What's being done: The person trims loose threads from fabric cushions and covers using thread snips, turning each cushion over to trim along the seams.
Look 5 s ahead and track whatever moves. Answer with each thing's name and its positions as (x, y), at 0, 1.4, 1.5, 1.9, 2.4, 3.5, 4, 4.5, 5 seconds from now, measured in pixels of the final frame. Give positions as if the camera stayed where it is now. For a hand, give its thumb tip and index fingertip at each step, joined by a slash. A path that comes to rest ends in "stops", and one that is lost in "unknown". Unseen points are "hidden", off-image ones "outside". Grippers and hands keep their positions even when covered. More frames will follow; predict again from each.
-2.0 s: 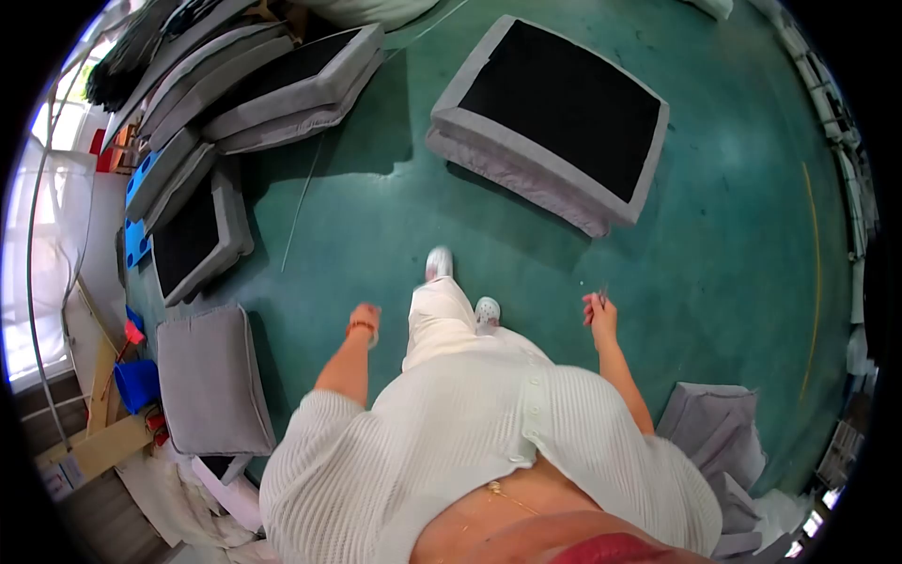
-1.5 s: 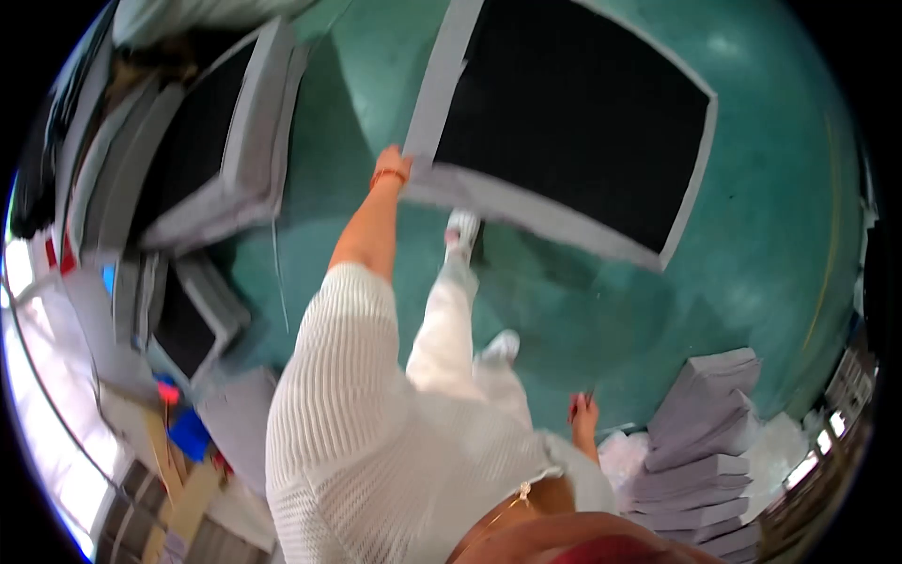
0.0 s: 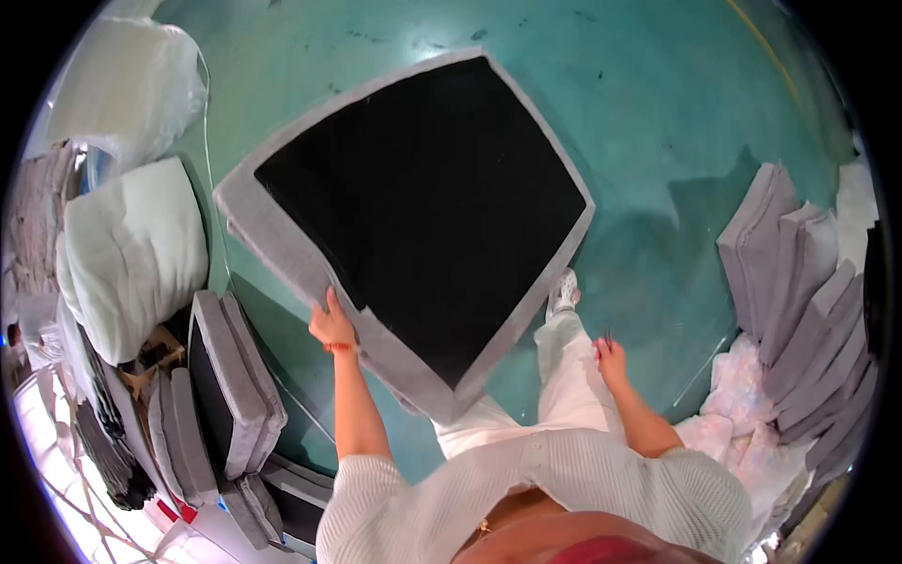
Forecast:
grey two-layer cushion with black underside: (416, 226) (519, 233) (517, 230) (516, 235) (519, 232) (468, 223) (418, 213) (384, 209) (384, 209)
metal thread snips: (609, 343) (534, 102) (563, 98) (530, 97) (597, 85) (386, 124) (306, 168) (324, 187) (306, 190)
left hand: (331, 287)/(328, 301) (538, 273)/(525, 299) (538, 273)/(524, 300) (546, 269)/(530, 297) (549, 260)/(532, 287) (387, 254)/(376, 270) (308, 213)/(292, 208) (301, 198)/(296, 202) (297, 199)/(296, 204)
right hand: (600, 340)/(595, 348) (516, 120)/(521, 124) (537, 109)/(539, 118) (521, 116)/(524, 117) (581, 97)/(581, 104) (371, 143)/(376, 144) (308, 178)/(310, 172) (326, 192)/(331, 197) (305, 193)/(316, 183)

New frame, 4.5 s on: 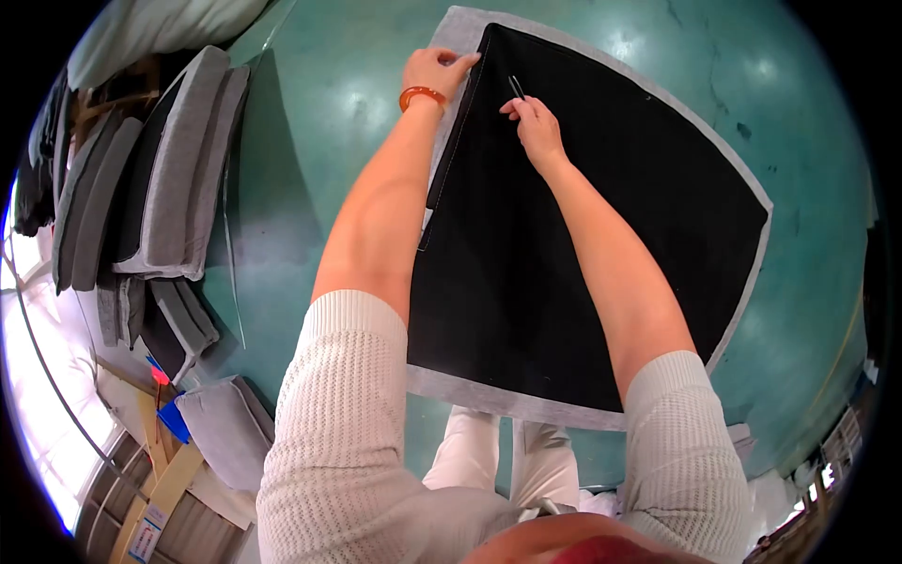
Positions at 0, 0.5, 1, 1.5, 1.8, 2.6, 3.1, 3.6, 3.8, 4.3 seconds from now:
grey two-layer cushion with black underside: (571, 219) (571, 219) (571, 219) (571, 219) (571, 219) (618, 319) (654, 321) (656, 343) (649, 348) (655, 342)
metal thread snips: (517, 90) (486, 61) (487, 57) (558, 116) (643, 344) (650, 432) (667, 410) (637, 439) (642, 434) (678, 421)
left hand: (465, 62)/(451, 57) (455, 56)/(446, 58) (461, 56)/(453, 58) (319, 115)/(314, 119) (308, 265)/(305, 263) (543, 397)/(555, 372) (559, 426)/(577, 401) (688, 375)/(694, 364) (685, 378)/(692, 369) (695, 354)/(692, 354)
right hand: (515, 100)/(509, 109) (482, 65)/(507, 68) (482, 62)/(506, 63) (558, 126)/(559, 135) (632, 339)/(628, 341) (648, 421)/(646, 424) (661, 403)/(660, 404) (631, 433)/(629, 435) (637, 429)/(634, 431) (687, 419)/(674, 416)

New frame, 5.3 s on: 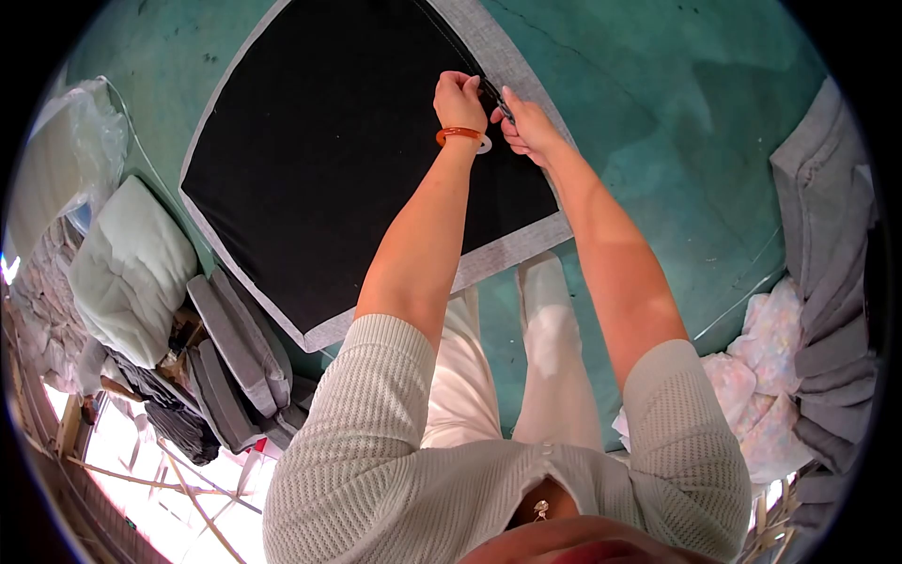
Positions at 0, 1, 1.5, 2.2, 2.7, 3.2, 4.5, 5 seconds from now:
grey two-layer cushion with black underside: (374, 158) (374, 158) (374, 158) (374, 158) (374, 158) (374, 158) (314, 322) (264, 412)
metal thread snips: (500, 103) (499, 96) (507, 99) (487, 74) (483, 69) (504, 74) (308, 412) (196, 473)
left hand: (473, 75)/(467, 82) (471, 74)/(466, 81) (462, 63)/(456, 65) (456, 47)/(450, 51) (455, 47)/(450, 51) (451, 57)/(449, 60) (388, 324)/(415, 313) (316, 364)/(323, 352)
right hand: (507, 88)/(497, 118) (503, 84)/(499, 115) (512, 89)/(505, 120) (492, 60)/(483, 91) (486, 54)/(476, 83) (515, 67)/(507, 95) (304, 400)/(326, 406) (194, 462)/(206, 466)

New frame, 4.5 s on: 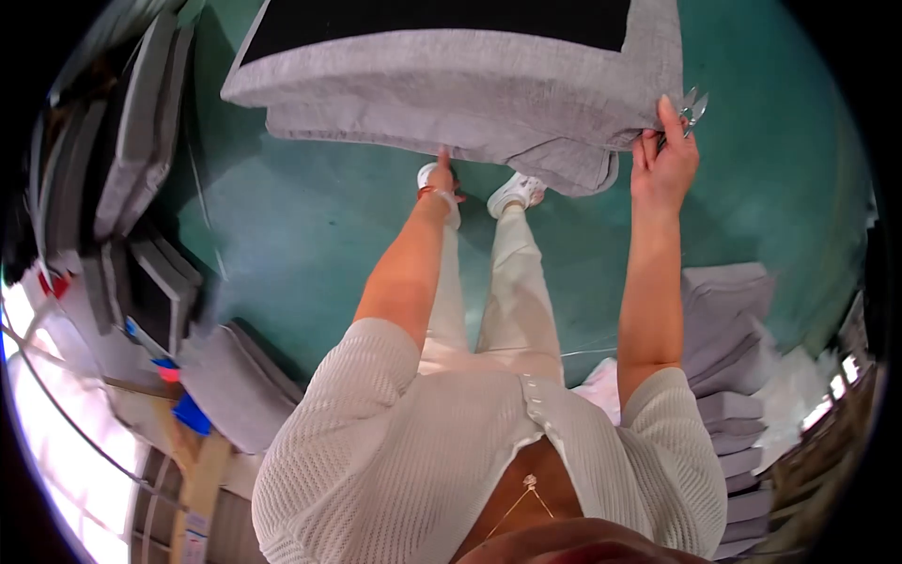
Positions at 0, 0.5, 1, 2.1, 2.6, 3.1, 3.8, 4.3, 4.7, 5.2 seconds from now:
grey two-layer cushion with black underside: (465, 70) (274, 108) (368, 202) (545, 248) (560, 265) (558, 253) (566, 246) stops
metal thread snips: (686, 116) outside (737, 261) (632, 305) (641, 282) (625, 304) (638, 273) (637, 267) (638, 265) (632, 258)
left hand: (442, 148)/(443, 165) (370, 113)/(392, 108) (484, 300)/(497, 320) (612, 254)/(622, 244) (620, 242)/(617, 238) (621, 258)/(625, 244) (619, 237)/(618, 234) stops
right hand: (661, 103)/(670, 123) outside (738, 234)/(737, 239) (631, 308)/(619, 306) (631, 294)/(641, 288) (617, 306)/(629, 303) (631, 277)/(641, 271) (630, 275)/(642, 267) (630, 271)/(643, 266) (624, 266)/(637, 263)

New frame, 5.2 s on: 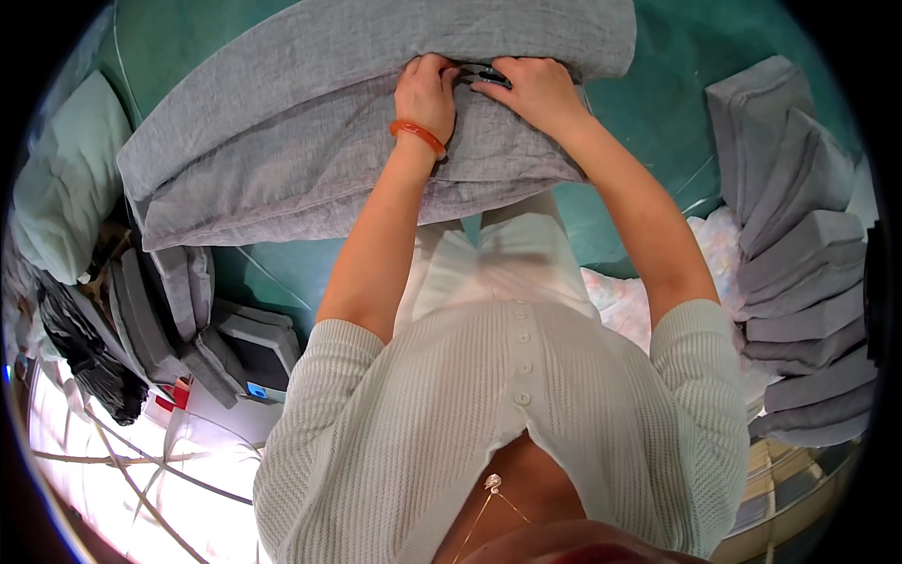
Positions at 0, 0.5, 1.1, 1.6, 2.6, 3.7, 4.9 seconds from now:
grey two-layer cushion with black underside: (369, 113) (374, 112) (374, 112) (376, 111) (389, 107) (343, 136) (357, 118)
metal thread snips: (486, 75) (486, 75) (524, 76) (525, 74) (497, 75) (485, 60) (426, 72)
left hand: (452, 68)/(449, 65) (450, 68)/(444, 67) (467, 77)/(463, 69) (477, 76)/(477, 74) (460, 70)/(459, 68) (395, 91)/(398, 74) (388, 76)/(379, 73)
right hand: (478, 87)/(504, 75) (479, 86)/(506, 78) (519, 87)/(541, 79) (516, 85)/(539, 76) (492, 85)/(513, 75) (475, 58)/(479, 66) (420, 85)/(441, 69)

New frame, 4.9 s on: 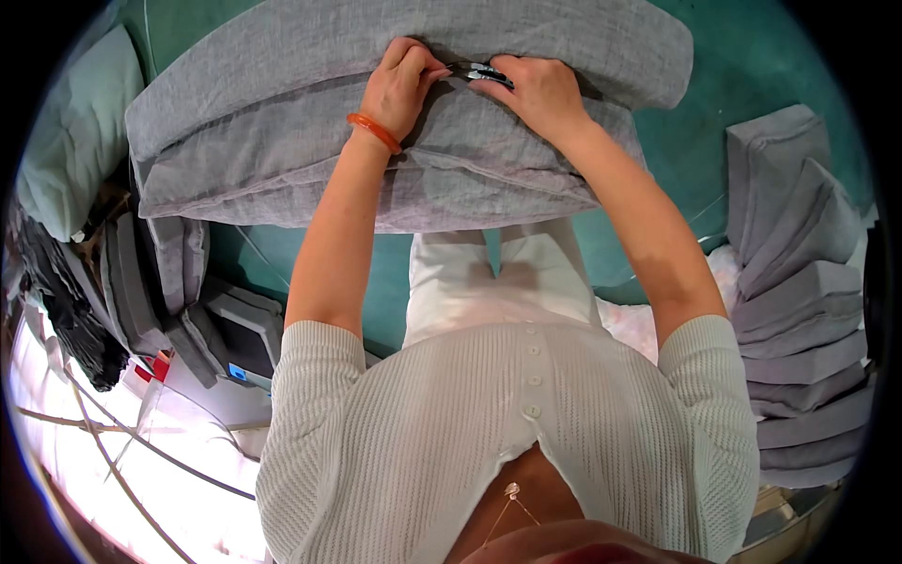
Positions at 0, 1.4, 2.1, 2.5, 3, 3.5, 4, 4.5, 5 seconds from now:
grey two-layer cushion with black underside: (402, 110) (409, 104) (431, 96) (436, 93) (373, 96) (276, 178) (279, 146) (256, 154) (353, 168)
metal thread snips: (483, 75) (544, 78) (537, 76) (538, 84) outside (277, 77) (255, 57) outside hidden
left hand: (443, 71)/(435, 65) (504, 71)/(502, 68) (500, 69)/(499, 67) (415, 89)/(414, 87) (303, 316)/(304, 315) (370, 339)/(365, 336) (165, 225)/(172, 213) (177, 213)/(183, 195) (694, 502)/(695, 461)
right hand: (475, 87)/(500, 74) (544, 89)/(567, 77) (535, 86)/(558, 78) (538, 96)/(559, 81) outside (265, 103)/(273, 76) (254, 81)/(264, 60) (305, 24)/(320, 5) unknown

